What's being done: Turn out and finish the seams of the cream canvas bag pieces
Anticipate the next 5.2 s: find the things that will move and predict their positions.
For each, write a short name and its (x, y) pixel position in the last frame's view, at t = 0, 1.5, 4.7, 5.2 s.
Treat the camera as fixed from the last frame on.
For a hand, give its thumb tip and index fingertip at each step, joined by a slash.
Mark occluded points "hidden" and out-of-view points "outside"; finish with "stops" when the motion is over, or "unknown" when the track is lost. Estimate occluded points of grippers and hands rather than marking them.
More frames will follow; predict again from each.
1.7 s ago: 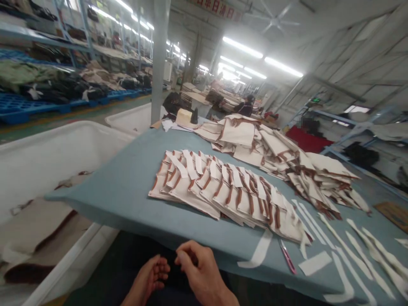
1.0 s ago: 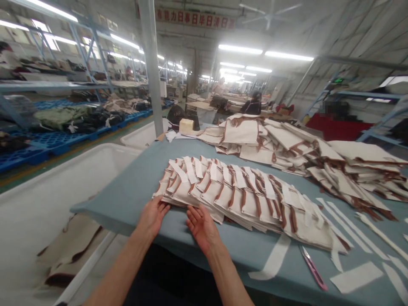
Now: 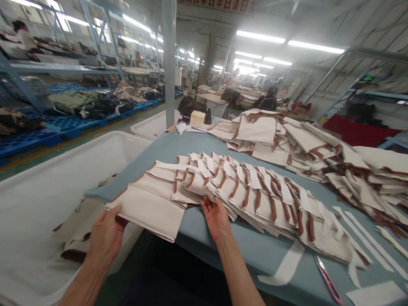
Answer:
cream canvas bag piece with brown lining: (152, 202) (155, 228) hidden outside
white fabric strip: (167, 166) (156, 184) (151, 215) outside
left hand: (124, 205)/(122, 201) (153, 186)/(150, 179) (162, 201)/(158, 208) (142, 281)/(153, 287)
right hand: (213, 195)/(214, 194) (182, 250)/(179, 237) unknown

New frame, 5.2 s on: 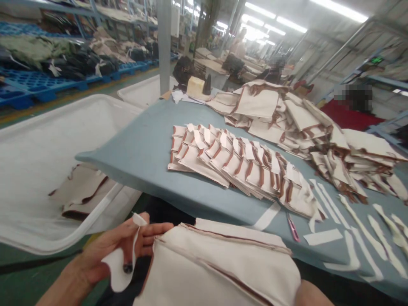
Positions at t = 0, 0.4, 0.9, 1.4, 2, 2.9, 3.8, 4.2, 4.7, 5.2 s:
cream canvas bag piece with brown lining: (220, 268) (198, 279) (205, 265) (208, 233) stops
white fabric strip: (122, 259) (159, 256) (185, 263) (208, 238) (215, 238) (219, 247) (228, 227) (211, 240) (202, 228) (208, 233)
left hand: (144, 223)/(154, 228) (178, 232)/(178, 241) (200, 245)/(196, 255) (202, 245)/(198, 242) (218, 245)/(206, 257) (199, 220)/(202, 260) (206, 233)/(198, 256) (199, 231)/(192, 249) (213, 241)/(200, 250) (190, 222)/(199, 243)

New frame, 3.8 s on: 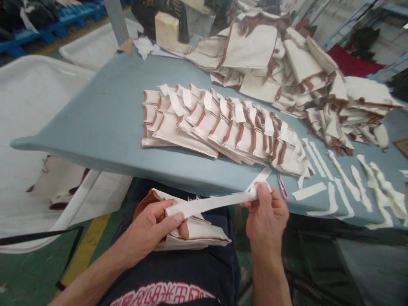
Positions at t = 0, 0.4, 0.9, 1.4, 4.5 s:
cream canvas bag piece with brown lining: (182, 228) (182, 228) (182, 228) (182, 228) (172, 259)
white fabric strip: (214, 202) (198, 216) (180, 211) (190, 214) (244, 273)
left hand: (187, 213)/(182, 235) (179, 213)/(174, 231) (195, 222)/(182, 232) (168, 205)/(183, 222) unknown
right hand: (260, 181)/(253, 190) (239, 217)/(237, 222) (194, 227)/(180, 222) (193, 216)/(187, 215) (234, 244)/(222, 238)

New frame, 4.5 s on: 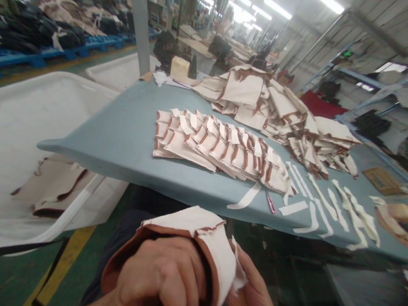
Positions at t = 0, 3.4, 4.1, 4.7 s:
cream canvas bag piece with brown lining: (188, 238) (219, 228) (216, 222) (216, 226)
white fabric strip: (238, 272) (236, 183) (218, 207) (222, 211)
left hand: outside (190, 214)/(194, 222) (204, 209)/(201, 224) (211, 208)/(206, 223)
right hand: (230, 245)/(219, 242) (235, 180)/(234, 195) (217, 201)/(212, 212) (225, 208)/(221, 204)

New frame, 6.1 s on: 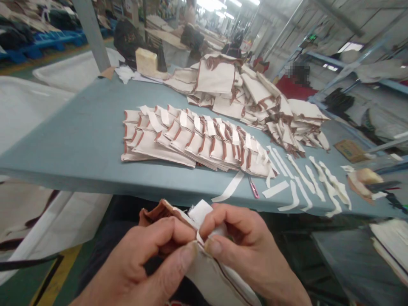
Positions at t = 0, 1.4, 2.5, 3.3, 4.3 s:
cream canvas bag piece with brown lining: (204, 263) (167, 234) stops
white fabric strip: (203, 212) (170, 202) (174, 203) (179, 202) (173, 205)
left hand: (195, 239)/(195, 262) (159, 217)/(162, 228) (162, 217)/(164, 229) (164, 216)/(164, 232) (168, 216)/(166, 228)
right hand: (192, 235)/(196, 240) (165, 217)/(160, 221) (170, 217)/(163, 223) (174, 215)/(168, 224) (168, 216)/(173, 218)

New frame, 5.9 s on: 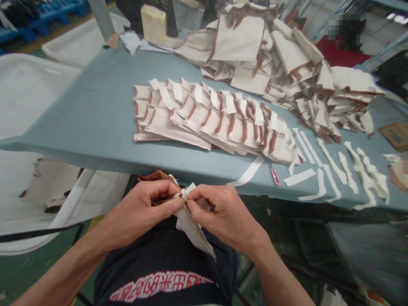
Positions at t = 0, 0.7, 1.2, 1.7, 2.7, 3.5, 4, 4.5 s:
cream canvas bag piece with brown lining: (189, 223) (189, 223) (187, 223) (188, 224) (187, 224) (178, 227) (158, 210) (147, 202)
white fabric strip: (190, 190) (190, 192) (194, 185) (190, 188) (192, 187) (189, 193) (178, 203) (169, 212)
left hand: (185, 200)/(179, 213) (185, 205)/(181, 210) (182, 201)/(180, 212) (181, 204)/(178, 212) (181, 201)/(178, 217) (176, 203)/(179, 217) (162, 202)/(163, 216) (158, 205)/(154, 218)
right hand: (192, 202)/(191, 214) (188, 201)/(187, 210) (190, 198)/(187, 207) (188, 201)/(181, 207) (192, 198)/(187, 207) (183, 200)/(181, 205) (169, 213)/(170, 221) (163, 218)/(166, 228)

